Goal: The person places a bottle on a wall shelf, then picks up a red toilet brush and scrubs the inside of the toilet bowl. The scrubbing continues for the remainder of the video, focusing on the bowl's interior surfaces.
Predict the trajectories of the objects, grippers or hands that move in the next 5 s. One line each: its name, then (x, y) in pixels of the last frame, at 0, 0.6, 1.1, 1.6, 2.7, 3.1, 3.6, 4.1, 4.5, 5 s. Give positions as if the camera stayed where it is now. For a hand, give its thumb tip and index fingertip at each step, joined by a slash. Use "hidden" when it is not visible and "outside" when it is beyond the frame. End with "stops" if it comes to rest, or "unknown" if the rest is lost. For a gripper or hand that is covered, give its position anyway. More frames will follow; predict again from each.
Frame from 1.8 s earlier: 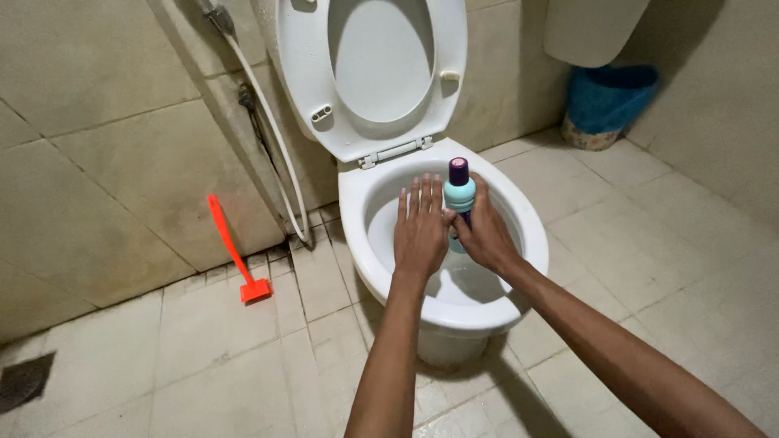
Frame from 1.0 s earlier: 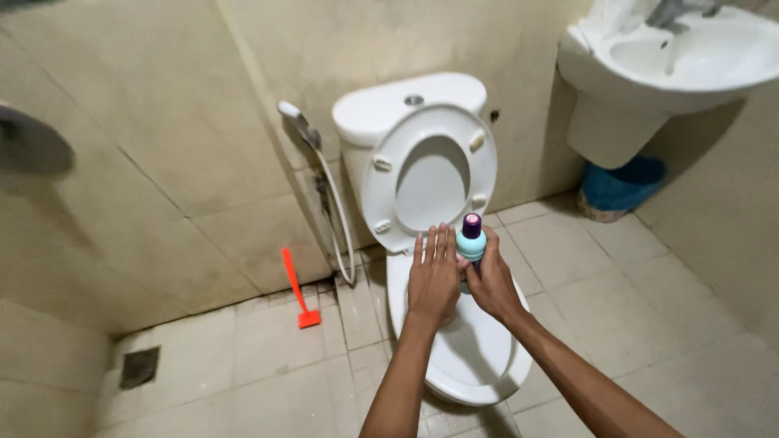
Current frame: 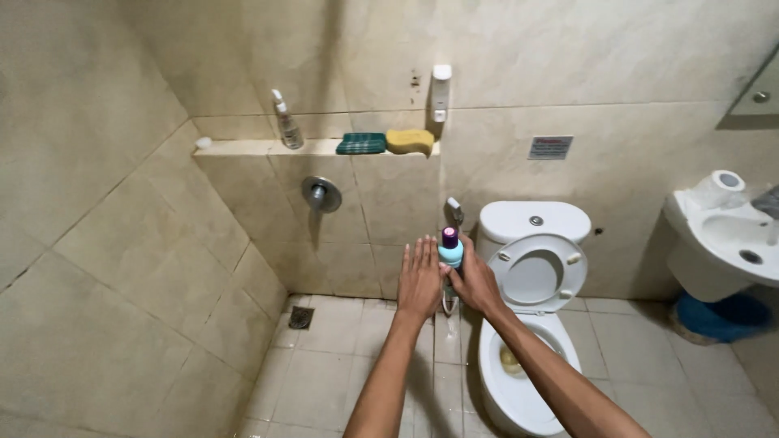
light blue bottle with purple cap: (450, 255) (410, 220) (387, 205) (354, 184) (322, 175) (319, 169) (326, 176) stops
left hand: (448, 265)/(432, 238) (411, 233)/(396, 211) (388, 220)/(373, 200) (357, 202)/(343, 185) (325, 192)/(308, 176) (324, 197)/(305, 179) (355, 215)/(338, 200) (414, 254)/(396, 239) (426, 274)/(414, 251) (442, 307)/(432, 287)
right hand: (444, 264)/(459, 232) (406, 228)/(417, 200) (386, 214)/(393, 187) (352, 195)/(360, 169) (323, 188)/(325, 159) (319, 189)/(325, 153) (353, 204)/(362, 172) (420, 237)/(425, 209) (432, 254)/(437, 229) (444, 299)/(451, 273)

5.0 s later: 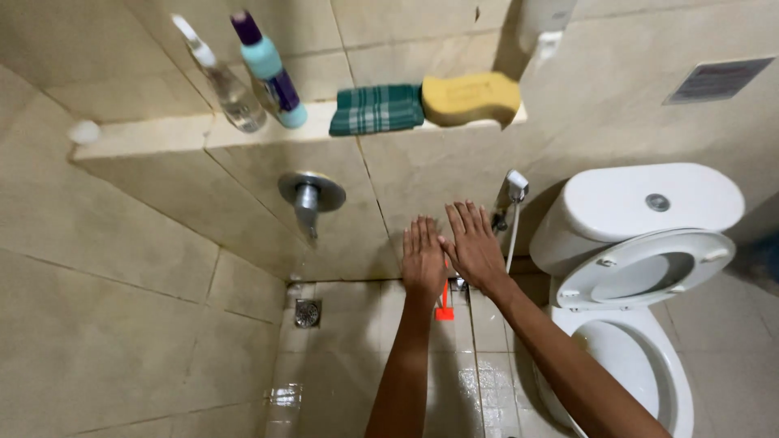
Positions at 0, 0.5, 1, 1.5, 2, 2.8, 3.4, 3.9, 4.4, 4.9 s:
red toilet brush: (444, 296) (444, 296) (444, 296) (444, 296) (493, 316) (454, 322) (472, 312) (496, 329) (537, 357) (593, 388)
left hand: (440, 242)/(428, 217) (478, 288)/(469, 267) (501, 301)/(488, 275) (494, 317)/(488, 295) (488, 318)/(487, 298) (473, 320)/(484, 300) (485, 322)/(503, 306) (514, 335)/(525, 319) (548, 363)/(569, 349) (631, 426)/(640, 403)
right hand: (441, 238)/(451, 204) (480, 291)/(490, 265) (501, 311)/(510, 285) (502, 322)/(497, 300) (504, 321)/(504, 303) (495, 329)/(494, 321) (510, 341)/(508, 322) (531, 365)/(531, 342) (579, 396)/(573, 373) (638, 435)/(642, 430)

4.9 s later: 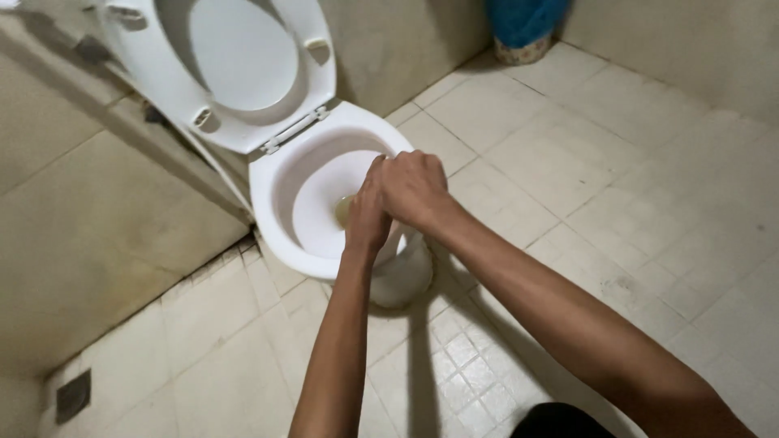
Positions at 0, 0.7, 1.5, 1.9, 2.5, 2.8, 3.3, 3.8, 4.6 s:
red toilet brush: (325, 169) (438, 171) (437, 177) (457, 175) (419, 174) (424, 178) (451, 174) (420, 175) (423, 168)
left hand: (388, 191)/(383, 158) (436, 188)/(429, 158) (437, 190)/(438, 187) (452, 200)/(458, 190) (415, 186)/(401, 157) (420, 183)/(417, 166) (452, 200)/(466, 194) (421, 174)/(407, 159) (434, 187)/(438, 182)
right hand: (385, 187)/(392, 182) (443, 196)/(443, 192) (455, 203)/(454, 201) (470, 212)/(470, 210) (432, 199)/(413, 171) (423, 190)/(434, 196) (471, 209)/(459, 194) (441, 201)/(420, 174) (457, 193)/(436, 181)

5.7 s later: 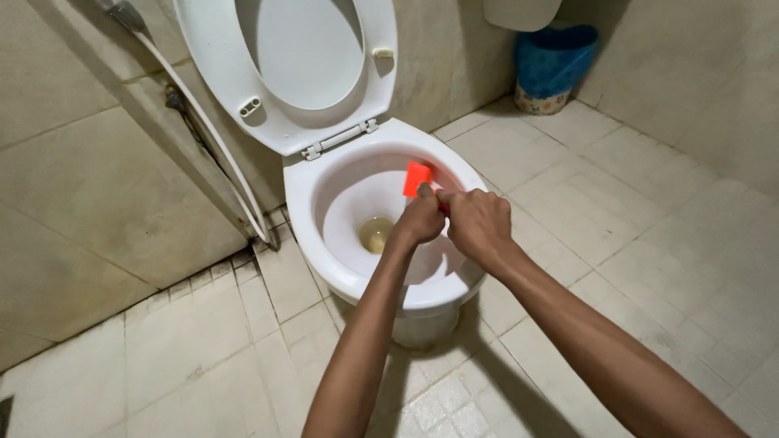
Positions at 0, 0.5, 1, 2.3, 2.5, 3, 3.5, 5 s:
red toilet brush: (436, 193) (410, 188) (455, 206) (454, 198) (439, 196) (423, 201) (458, 202) (436, 199)
left hand: (441, 211)/(430, 194) (421, 204)/(407, 190) (455, 216)/(451, 209) (463, 213)/(461, 202) (449, 210)/(445, 203) (433, 216)/(424, 207) (467, 230)/(463, 226) (441, 190)/(430, 184)
right hand: (461, 218)/(443, 207) (430, 206)/(427, 210) (478, 222)/(476, 217) (476, 218)/(476, 219) (465, 214)/(447, 201) (448, 226)/(428, 205) (483, 234)/(477, 224) (447, 218)/(446, 197)

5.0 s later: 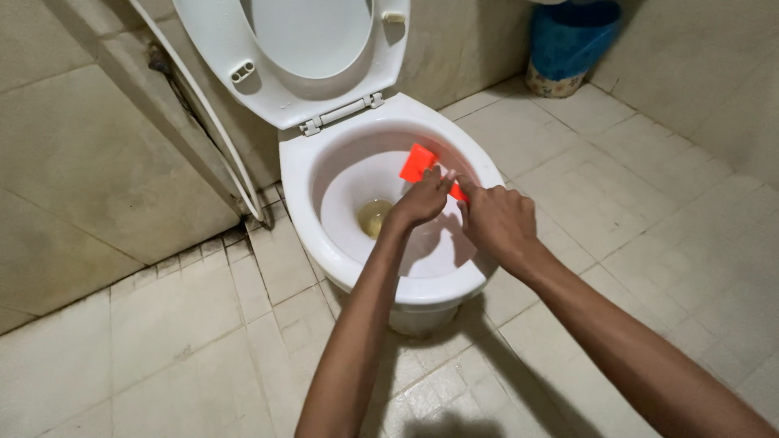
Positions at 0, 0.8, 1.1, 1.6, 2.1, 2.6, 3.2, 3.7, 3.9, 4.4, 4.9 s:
red toilet brush: (448, 184) (481, 202) (469, 193) (443, 192) (485, 202) (434, 184) (487, 199) (440, 184) (429, 186) (477, 205) (453, 196)
left hand: (453, 174)/(440, 166) (484, 180)/(477, 180) (467, 177)/(460, 171) (444, 171)/(426, 168) (493, 176)/(510, 207) (432, 161)/(406, 160) (487, 176)/(486, 198) (441, 159)/(421, 160) (426, 157)/(406, 160) (486, 173)/(498, 211) (458, 167)/(446, 177)
right hand: (462, 206)/(461, 182) (500, 225)/(491, 205) (484, 208)/(473, 194) (456, 204)/(444, 192) (504, 217)/(496, 215) (444, 193)/(437, 180) (503, 214)/(493, 199) (447, 194)/(442, 178) (435, 194)/(426, 177) (493, 218)/(494, 226) (470, 211)/(462, 192)

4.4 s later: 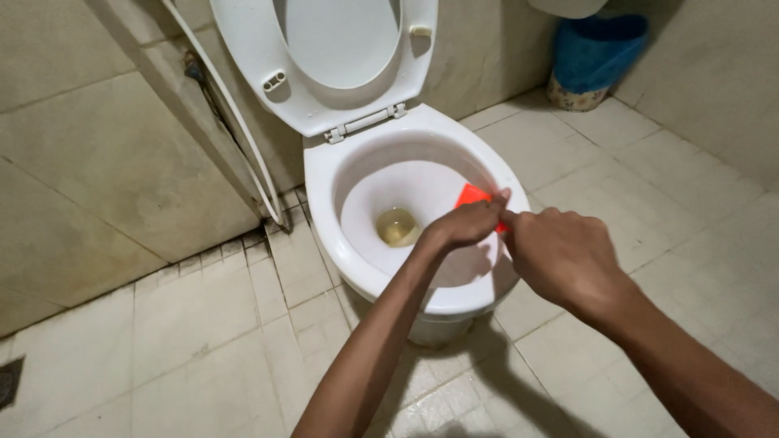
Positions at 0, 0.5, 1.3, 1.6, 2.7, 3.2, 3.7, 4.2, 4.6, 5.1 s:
red toilet brush: (497, 221) (471, 210) (505, 230) (492, 215) (485, 243) (492, 250) (482, 251) (492, 237) (485, 237) (508, 234)
left hand: (507, 189)/(518, 227) (477, 181)/(464, 191) (510, 202)/(501, 227) (488, 199)/(487, 217) (470, 221)/(464, 239) (489, 225)/(487, 238) (487, 232)/(488, 241) (491, 222)/(496, 236) (482, 221)/(483, 233) (505, 216)/(504, 233)
right hand: (514, 237)/(515, 244) (489, 227)/(482, 207) (524, 239)/(540, 254) (504, 220)/(511, 236) (504, 248)/(522, 268) (522, 263)/(533, 273) (497, 280)/(516, 281) (511, 258)/(517, 260) (494, 243)/(503, 257) (528, 249)/(532, 263)

